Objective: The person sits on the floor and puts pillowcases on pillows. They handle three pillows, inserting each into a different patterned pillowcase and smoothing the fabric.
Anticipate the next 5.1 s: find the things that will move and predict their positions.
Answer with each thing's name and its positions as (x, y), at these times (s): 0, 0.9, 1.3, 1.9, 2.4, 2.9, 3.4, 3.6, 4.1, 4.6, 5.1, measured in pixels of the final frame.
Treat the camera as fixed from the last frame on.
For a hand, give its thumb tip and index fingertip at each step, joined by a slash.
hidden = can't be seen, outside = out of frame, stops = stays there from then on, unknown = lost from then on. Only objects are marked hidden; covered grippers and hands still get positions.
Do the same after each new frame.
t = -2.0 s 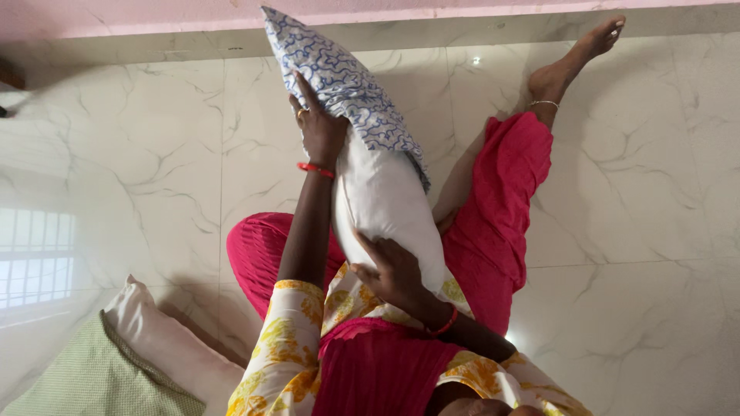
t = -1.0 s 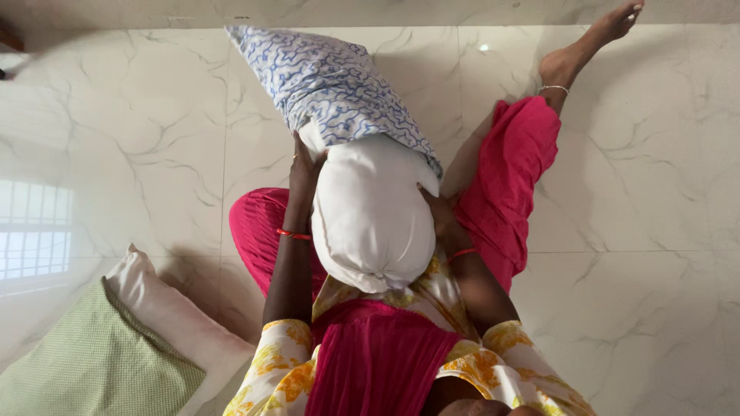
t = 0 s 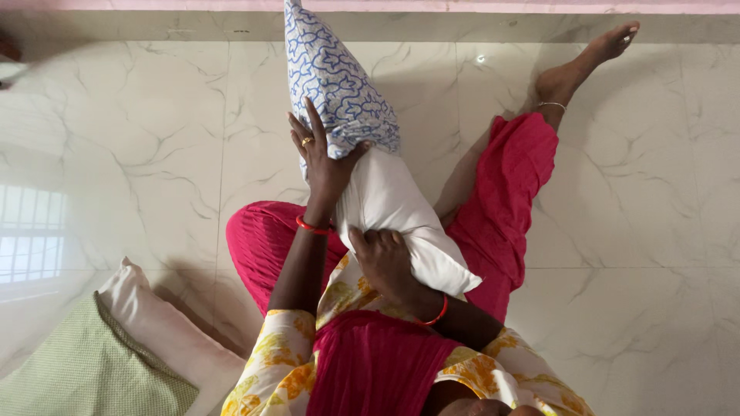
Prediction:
white pillow: (376, 179) (404, 153) (406, 141) (384, 166) (383, 188) (419, 204) (424, 195) (422, 192) (427, 171) stops
blue and white patterned pillowcase: (338, 95) (295, 100) (302, 109) (320, 106) (293, 124) (285, 117) (375, 82) (411, 118) (390, 128) (396, 98) (416, 86)
left hand: (371, 147)/(307, 102) (321, 124)/(298, 123) (323, 129)/(305, 128) (293, 147)/(288, 149) (262, 146)/(265, 147) (254, 113)/(231, 99) (318, 75)/(324, 56) (345, 93)/(329, 81) (287, 140)/(314, 131) (285, 103)/(311, 94) (309, 131)/(306, 112)
right hand: (361, 243)/(354, 229) (430, 164)/(433, 167) (447, 170)/(455, 142) (361, 193)/(357, 185) (409, 242)/(405, 237) (427, 262)/(438, 250) (409, 250)/(407, 241) (390, 241)/(393, 233) (387, 202)/(385, 196) (482, 95)/(467, 86) (518, 112)/(524, 87)

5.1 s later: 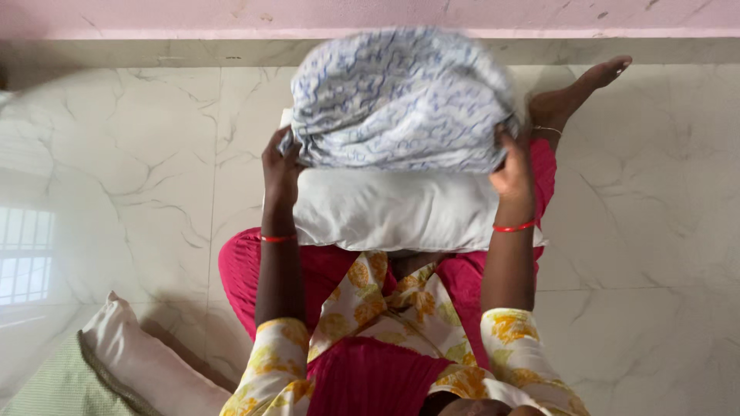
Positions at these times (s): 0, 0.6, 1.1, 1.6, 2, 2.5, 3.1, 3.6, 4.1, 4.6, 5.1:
blue and white patterned pillowcase: (401, 102) (388, 134) (386, 146) (397, 147) (397, 145) (398, 143) (400, 143) (396, 211) (406, 190) (397, 186) (401, 183)
left hand: (300, 144)/(297, 126) (319, 162)/(313, 170) (291, 178)/(295, 182) (297, 177)/(292, 175) (308, 190)/(300, 175) (300, 191)/(301, 170) (301, 181)/(303, 171) (264, 280)/(263, 268) (290, 176)/(292, 177) (315, 127)/(312, 129) (317, 113)/(325, 119)
right hand: (498, 126)/(503, 103) (457, 171)/(464, 168) (468, 174)/(481, 176) (501, 151)/(502, 150) (487, 165)/(485, 165) (485, 178)/(501, 159) (498, 175)/(497, 164) (526, 267)/(527, 273) (530, 199)/(529, 199) (486, 128)/(489, 129) (490, 122)/(485, 125)

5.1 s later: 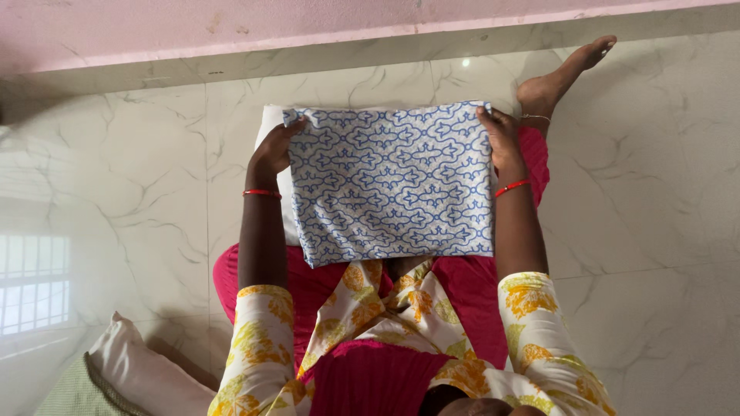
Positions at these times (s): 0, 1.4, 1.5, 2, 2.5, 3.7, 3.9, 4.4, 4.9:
blue and white patterned pillowcase: (393, 183) (407, 173) (405, 147) (381, 136) (388, 155) (385, 168) (388, 173) (387, 161) (387, 161)
left hand: (302, 119)/(312, 124) (280, 136)/(271, 136) (274, 103)/(262, 108) (282, 187)/(278, 180) (315, 215)/(313, 209) (305, 116)/(301, 122) (316, 123)/(312, 117) (297, 108)/(264, 86) (354, 142)/(335, 118)
right hand: (480, 113)/(475, 116) (554, 105)/(552, 107) (554, 84)/(562, 80) (486, 185)/(490, 173) (467, 208)/(466, 206) (413, 165)/(420, 169) (417, 171)/(425, 176) (426, 167)/(433, 167) (388, 157)/(404, 132)

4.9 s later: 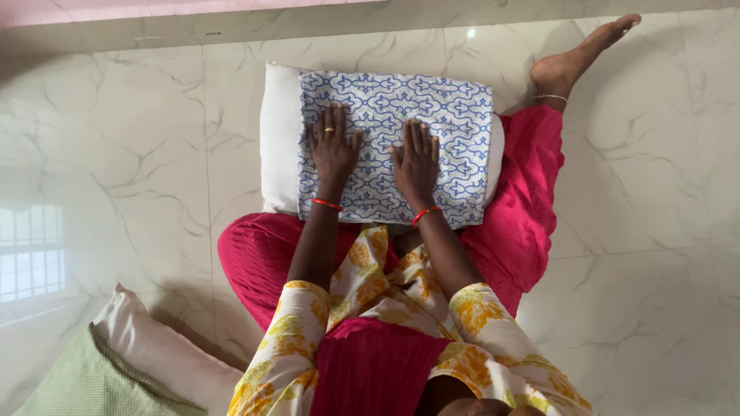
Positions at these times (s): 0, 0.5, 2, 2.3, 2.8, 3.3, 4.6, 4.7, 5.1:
blue and white patterned pillowcase: (394, 147) (394, 147) (387, 158) (389, 124) (387, 128) (375, 129) stops
left hand: (357, 130)/(338, 105) (305, 130)/(277, 117) (315, 201)/(298, 189) (298, 119)/(298, 110) (292, 158)/(284, 145) (370, 146)/(370, 120) (299, 161)/(285, 150) (294, 160)/(284, 152) (290, 144)/(286, 146)
right hand: (392, 147)/(410, 121) (475, 144)/(503, 137) (453, 207)/(456, 201) (484, 125)/(481, 126) (482, 163)/(483, 160) (364, 138)/(368, 115) (455, 157)/(474, 148) stops

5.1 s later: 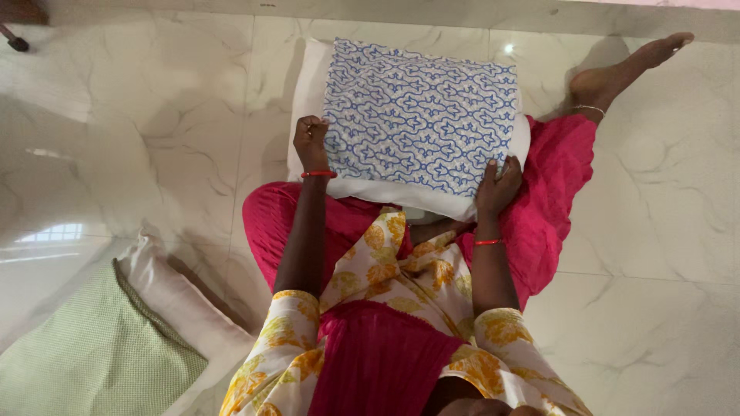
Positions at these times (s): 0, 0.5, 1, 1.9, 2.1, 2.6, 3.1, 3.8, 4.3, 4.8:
blue and white patterned pillowcase: (420, 117) (420, 117) (420, 117) (420, 117) (420, 117) (420, 117) (420, 117) (412, 133) (413, 149) (407, 153)
left hand: (326, 124)/(322, 125) (330, 118)/(320, 112) (327, 113)/(326, 118) (330, 159)/(319, 145) (328, 159)/(318, 146) (353, 148)/(327, 122) (389, 130)/(371, 100) (326, 160)/(319, 160) (363, 168)/(343, 139) (391, 123)/(383, 95)
right hand: (491, 162)/(511, 156) (490, 161)/(509, 156) (509, 164)/(510, 157) (410, 138)/(429, 117) (452, 153)/(476, 137) (476, 166)/(500, 152) (478, 173)/(501, 159) (497, 175)/(518, 163) (480, 175)/(504, 159) (412, 127)/(424, 101)

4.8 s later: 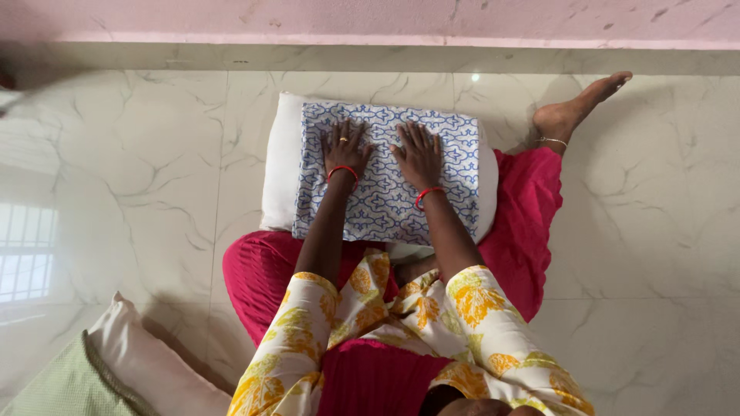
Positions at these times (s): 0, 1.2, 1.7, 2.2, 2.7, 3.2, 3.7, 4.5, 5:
blue and white patterned pillowcase: (388, 173) (394, 169) (449, 68) (406, 168) stops
left hand: (371, 147)/(362, 123) (324, 121)/(310, 107) (296, 53)/(285, 18) (299, 195)/(305, 186) (380, 158)/(374, 131) (332, 138)/(307, 125) (334, 152)/(309, 139) (361, 127)/(345, 111) (327, 128)/(308, 116)
right hand: (391, 149)/(399, 126) (469, 119)/(480, 110) (584, 82)/(604, 72) (495, 215)/(481, 203) (408, 167)/(416, 145) (453, 170)/(466, 149) (448, 154)/(463, 140) (411, 132)/(421, 114) (462, 151)/(476, 147)

